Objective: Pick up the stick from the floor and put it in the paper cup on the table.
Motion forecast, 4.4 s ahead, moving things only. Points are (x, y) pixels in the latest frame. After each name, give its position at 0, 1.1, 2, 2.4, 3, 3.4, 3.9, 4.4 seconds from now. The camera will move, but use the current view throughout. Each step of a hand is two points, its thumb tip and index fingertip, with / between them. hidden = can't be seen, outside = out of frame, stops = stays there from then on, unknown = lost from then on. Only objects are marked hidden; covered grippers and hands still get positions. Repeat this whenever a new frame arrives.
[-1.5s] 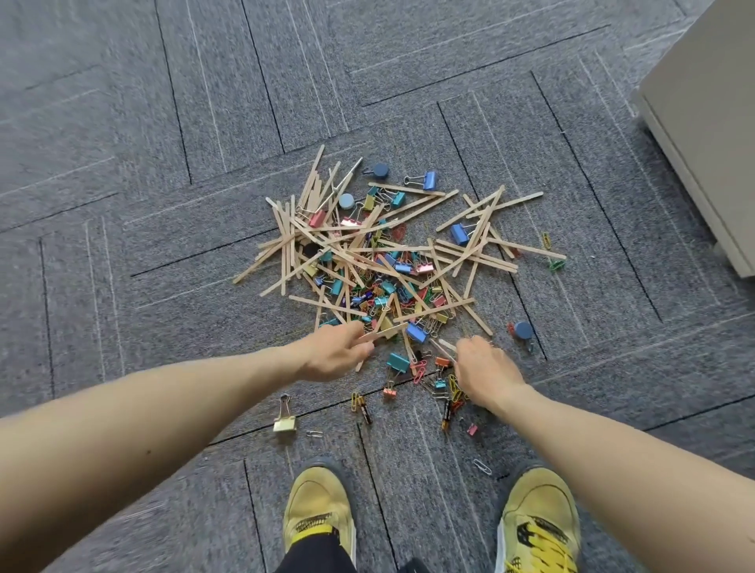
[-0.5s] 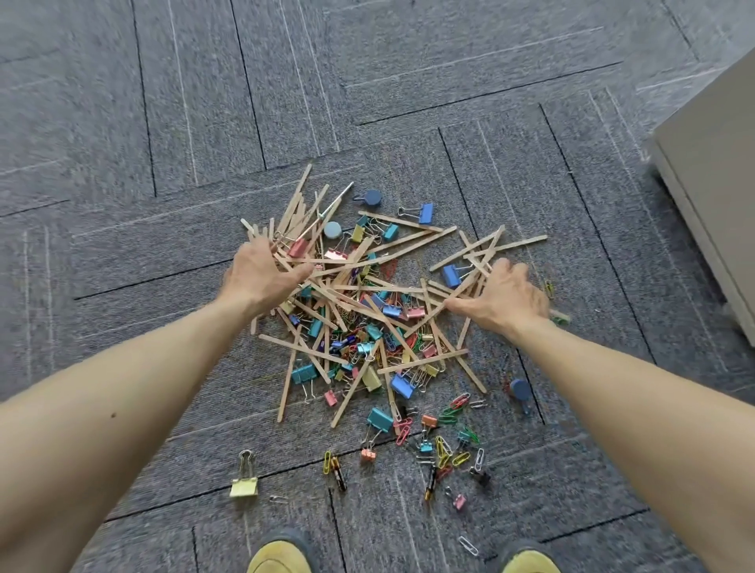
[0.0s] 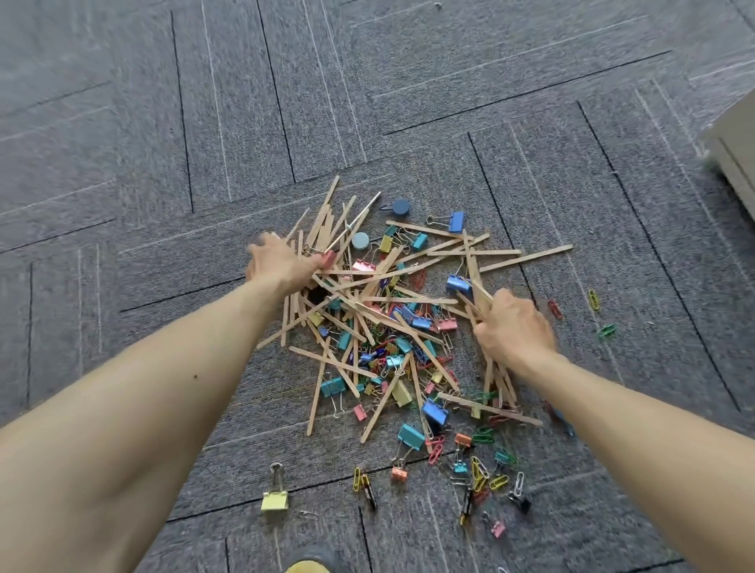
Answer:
bunch of wooden sticks: (290, 254) (290, 249) (308, 218) (329, 214) (293, 228) (280, 246) (257, 258) (306, 250)
bunch of wooden sticks: (488, 325) (470, 336) (474, 318) stops
left hand: (334, 258)/(271, 248) (308, 246)/(310, 261) (358, 247)/(303, 221) (350, 231)/(334, 235) (303, 232)/(305, 242) (291, 246)/(295, 248) (279, 262)/(282, 271) (347, 250)/(318, 266)
right hand: (490, 316)/(498, 314) (432, 320)/(452, 335) (431, 312)/(457, 335) stops

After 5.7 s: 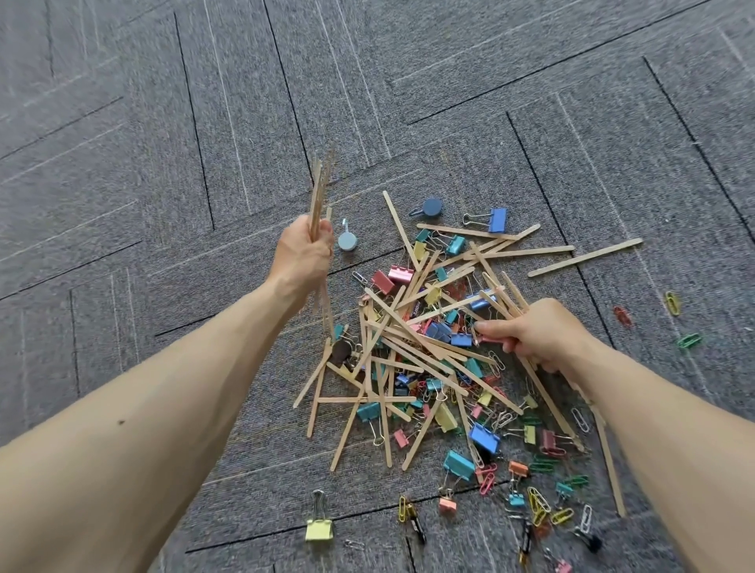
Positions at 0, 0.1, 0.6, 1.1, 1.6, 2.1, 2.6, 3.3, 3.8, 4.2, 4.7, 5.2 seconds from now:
bunch of wooden sticks: (319, 236) (318, 233) (342, 270) (380, 325) (411, 327) (375, 305) (237, 296) hidden hidden hidden hidden hidden
bunch of wooden sticks: (524, 337) (524, 337) (523, 338) (523, 339) (525, 335) (528, 340) (522, 289) hidden hidden hidden hidden hidden
left hand: (327, 222)/(332, 231) (330, 220)/(336, 227) (365, 257)/(364, 275) (438, 323)/(397, 339) (432, 333)/(416, 342) (397, 312)/(389, 339) (285, 290)/(275, 333) unknown
right hand: (474, 326)/(504, 351) (474, 326)/(502, 351) (475, 329)/(501, 352) (475, 328)/(499, 350) (477, 325)/(500, 344) (482, 322)/(503, 345) (467, 283)/(494, 319) unknown

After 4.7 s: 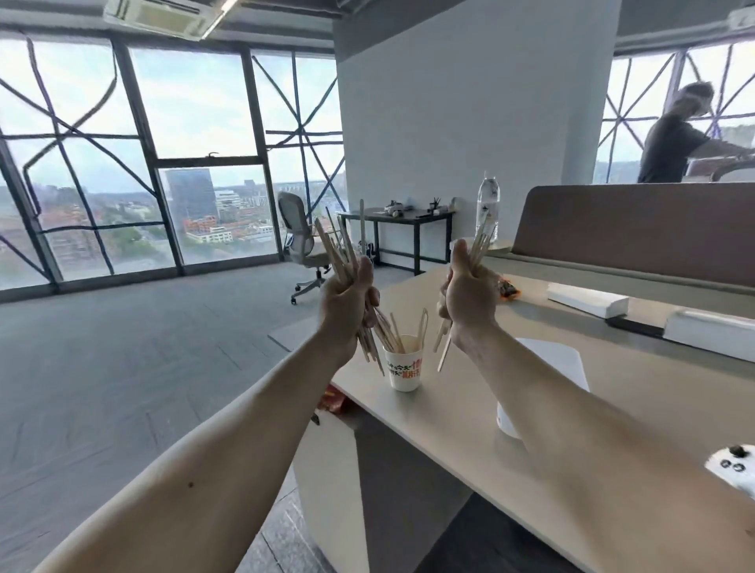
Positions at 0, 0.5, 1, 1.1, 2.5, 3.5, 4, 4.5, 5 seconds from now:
bunch of wooden sticks: (354, 295) (371, 292) (372, 293) (373, 293) (382, 296) (384, 327) (384, 327) (384, 327) hidden
bunch of wooden sticks: (465, 293) (433, 289) (431, 297) (432, 298) (417, 312) (396, 326) (396, 326) (396, 326) hidden
left hand: (370, 262)/(377, 277) (389, 265)/(383, 283) (385, 273)/(388, 290) (385, 274)/(390, 291) (390, 274)/(392, 303) (377, 279)/(377, 286) (362, 292)/(360, 283) (194, 403)/(197, 412) outside
right hand: (458, 241)/(451, 280) (430, 250)/(425, 280) (427, 266)/(413, 294) (427, 266)/(413, 295) (410, 286)/(399, 306) (404, 282)/(397, 287) (397, 285)/(398, 272) (286, 384)/(295, 401) outside

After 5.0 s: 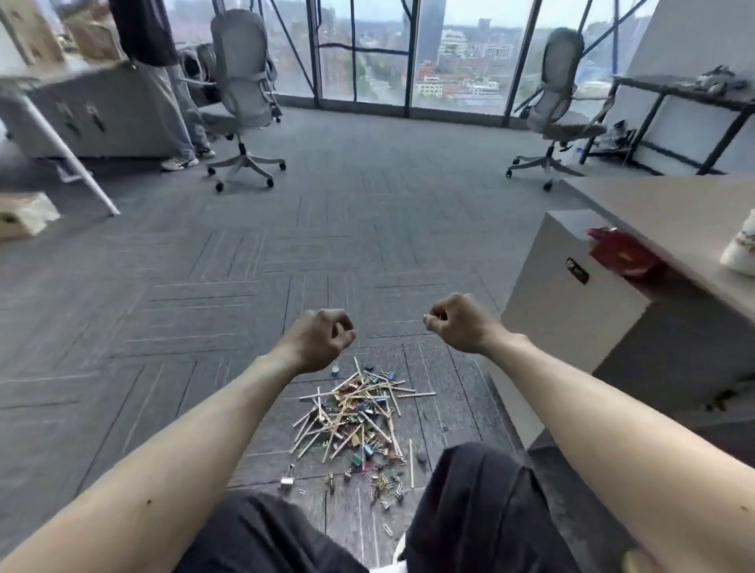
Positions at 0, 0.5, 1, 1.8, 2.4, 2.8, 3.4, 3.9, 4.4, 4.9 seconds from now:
bunch of wooden sticks: hidden hidden (309, 431) (309, 431) (309, 431) (309, 431) (307, 411) (303, 417) (309, 430) (316, 432)
bunch of wooden sticks: (410, 463) (410, 463) (410, 463) (410, 463) (406, 453) (399, 439) (393, 431) (370, 424) (348, 430) (350, 431)
left hand: (355, 333)/(351, 337) (316, 451)/(312, 453) (362, 460)/(359, 459) (340, 461)/(334, 455) (349, 445)/(341, 447) (345, 430)/(346, 431) (319, 410)/(307, 408) (302, 421)/(305, 421) (323, 438)/(310, 436) (318, 434)/(315, 440)
right hand: (426, 319)/(442, 337) (369, 422)/(374, 430) (424, 440)/(426, 446) (408, 456)/(412, 454) (406, 452)/(409, 453) (391, 433)/(399, 435) (392, 435)/(392, 432) (361, 422)/(364, 432) (337, 431)/(346, 433) (345, 435)/(344, 438)

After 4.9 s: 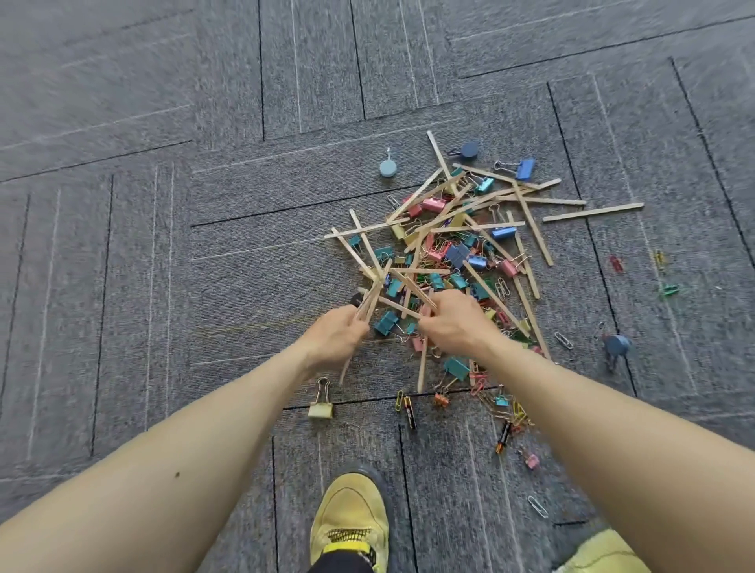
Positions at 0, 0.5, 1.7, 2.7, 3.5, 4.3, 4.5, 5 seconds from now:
bunch of wooden sticks: (362, 319) (350, 294) (359, 309) (346, 253) (371, 256) (410, 254) (410, 256) (414, 264)
bunch of wooden sticks: (436, 310) (475, 299) (478, 301) (437, 277) (519, 271) (547, 238) (550, 245) (545, 257)
left hand: (367, 320)/(363, 333) (362, 300)/(365, 291) (375, 287)/(386, 295) (356, 267)/(353, 275) (375, 258)/(379, 256) (410, 271)/(406, 277) (415, 272)/(411, 281) (426, 265)/(420, 281)
right hand: (427, 320)/(424, 324) (473, 320)/(462, 324) (456, 274)/(446, 293) (445, 285)/(442, 284) (506, 264)/(498, 274) (546, 244)/(547, 250) (553, 257)/(546, 261) (517, 262)/(535, 260)

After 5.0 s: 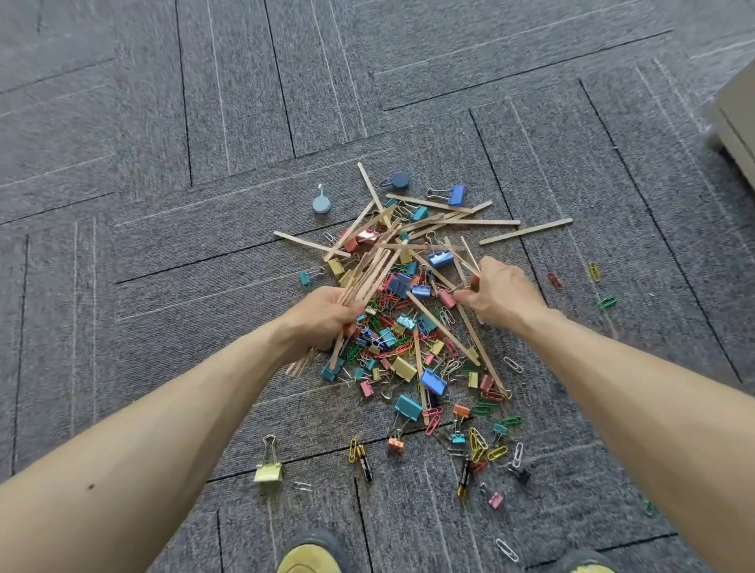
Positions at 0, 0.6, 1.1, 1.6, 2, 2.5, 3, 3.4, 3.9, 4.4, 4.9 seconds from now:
bunch of wooden sticks: (348, 305) (354, 323) (360, 300) (371, 278) (376, 286) (418, 324) (444, 311) (438, 288) (330, 216) (348, 223) (351, 216)
bunch of wooden sticks: (484, 281) (490, 291) (493, 300) (500, 310) (497, 306) (500, 330) (542, 316) (567, 268) (543, 234) (511, 217) (491, 232)
left hand: (363, 303)/(358, 321) (371, 330)/(381, 320) (385, 288)/(382, 310) (392, 265)/(397, 284) (400, 274)/(402, 296) (446, 335)/(433, 337) (484, 317)/(445, 329) (451, 271)/(446, 302) (347, 213)/(344, 219) (381, 240)/(361, 241) (375, 230)/(369, 241)
right hand: (458, 289)/(476, 284) (466, 301)/(482, 297) (500, 314)/(503, 328) (489, 314)/(505, 330) (484, 302)/(496, 330) (475, 342)/(480, 345) (518, 307)/(511, 315) (543, 248)/(539, 251) (496, 219)/(534, 234) (496, 226)/(516, 219) (487, 247)/(490, 249)

